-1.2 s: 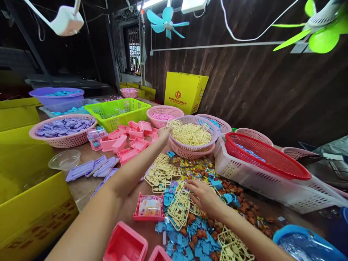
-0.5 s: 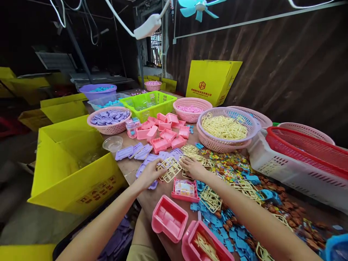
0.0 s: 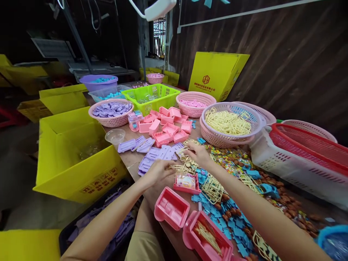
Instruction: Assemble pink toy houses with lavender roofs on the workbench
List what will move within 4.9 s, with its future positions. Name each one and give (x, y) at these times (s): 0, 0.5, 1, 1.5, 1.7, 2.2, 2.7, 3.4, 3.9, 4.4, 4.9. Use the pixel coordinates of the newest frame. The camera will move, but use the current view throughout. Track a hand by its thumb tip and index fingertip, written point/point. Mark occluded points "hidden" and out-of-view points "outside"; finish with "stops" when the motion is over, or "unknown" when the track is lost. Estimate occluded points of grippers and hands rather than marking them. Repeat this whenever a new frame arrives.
bunch of cream plastic frames: (178, 168) (200, 180) (252, 211) (272, 209) (265, 204) (235, 196) (238, 203) (197, 200) (177, 190) (169, 192) (169, 202)
left hand: (175, 171)/(178, 169) (198, 184)/(195, 181) (220, 168)/(219, 169) (232, 169)/(228, 167) (238, 172)/(234, 171) (192, 183)/(193, 176) (186, 180)/(186, 177) (201, 194)/(199, 197) (164, 187)/(171, 182) (162, 200)/(167, 181) (165, 198)/(168, 182)
right hand: (184, 151)/(181, 149) (199, 190)/(196, 168) (261, 215)/(253, 207) (282, 212)/(271, 206) (276, 209)/(267, 202) (244, 203)/(236, 194) (247, 211)/(238, 202) (202, 204)/(198, 199) (180, 194)/(179, 192) (179, 198)/(171, 183) (173, 208)/(173, 188)

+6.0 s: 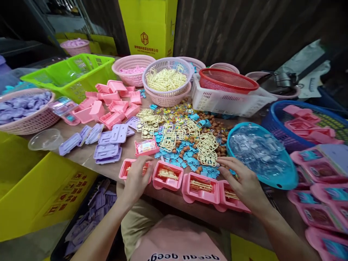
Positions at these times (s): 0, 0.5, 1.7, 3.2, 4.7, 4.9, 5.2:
left hand: (151, 166)/(154, 161) (179, 183)/(182, 180) (246, 160)/(253, 147) (294, 199)/(286, 192) (205, 188)/(215, 176) (132, 134)/(119, 123) (126, 135)/(113, 126)
right hand: (220, 167)/(214, 163) (255, 183)/(247, 178) (255, 160)/(254, 146) (331, 231)/(311, 218) unknown

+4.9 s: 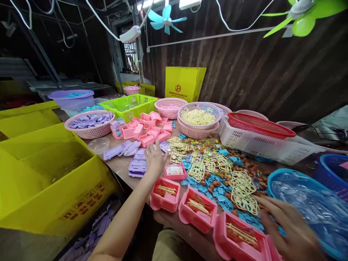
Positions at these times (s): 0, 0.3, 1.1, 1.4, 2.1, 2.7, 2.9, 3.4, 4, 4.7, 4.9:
lavender roof panel: hidden (157, 148) (150, 147) (151, 143) (159, 145) (166, 175) (169, 186) (169, 189) stops
lavender roof panel: hidden (163, 144) (166, 143) (164, 139) (174, 154) (205, 196) (200, 201) (196, 200) (194, 201) (198, 204) (198, 204)
left hand: (169, 154)/(161, 142) (158, 154)/(150, 144) (148, 144)/(151, 145) (149, 140)/(152, 142) (159, 145)/(160, 144) unknown

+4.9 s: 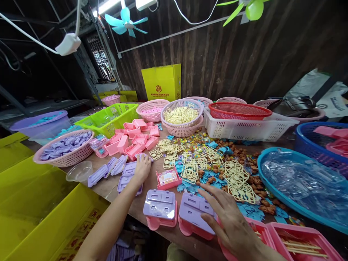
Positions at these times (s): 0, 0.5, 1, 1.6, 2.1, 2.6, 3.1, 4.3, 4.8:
lavender roof panel: (143, 158) (153, 154) (259, 224) (241, 233) (242, 233) (244, 234) (270, 247) (251, 236) (251, 236)
lavender roof panel: (130, 170) (130, 170) (130, 170) (133, 172) (131, 172) (202, 194) (342, 242) outside outside
left hand: (148, 162)/(151, 161) (149, 153)/(155, 150) (169, 185)/(168, 168) (133, 182)/(133, 183) (132, 179)/(128, 178) (193, 197)/(190, 189) outside/(275, 224) outside outside/(306, 224)
right hand: (202, 212)/(197, 191) (225, 219)/(217, 199) (252, 248)/(242, 195) (246, 259)/(227, 209) (245, 252)/(228, 213) (246, 253)/(235, 205) (326, 253)/(327, 204) outside outside/(308, 228)

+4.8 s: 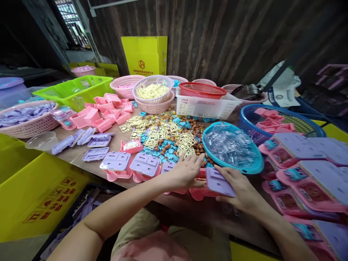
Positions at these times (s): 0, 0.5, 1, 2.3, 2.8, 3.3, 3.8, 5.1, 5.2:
lavender roof panel: (220, 181) (209, 179) (203, 181) (217, 182) (213, 171) (213, 169) (213, 170) (207, 184) (207, 184)
small clear plastic pieces: (231, 211) (231, 211) hidden (232, 206) (235, 203) (228, 185) (223, 183) hidden hidden
left hand: (208, 190)/(209, 164) (196, 191)/(204, 157) (198, 193)/(202, 161) (210, 194)/(215, 169) (211, 182)/(213, 163) (211, 180)/(214, 163) (211, 180)/(213, 164) (193, 174)/(196, 160) (194, 168)/(196, 158)
right hand: (214, 196)/(211, 167) (205, 196)/(201, 165) (196, 193)/(196, 171) (229, 206)/(228, 198) (240, 200)/(241, 202) (228, 187)/(228, 181) (226, 186)/(225, 181) (235, 192)/(236, 185) (235, 191)/(236, 184)

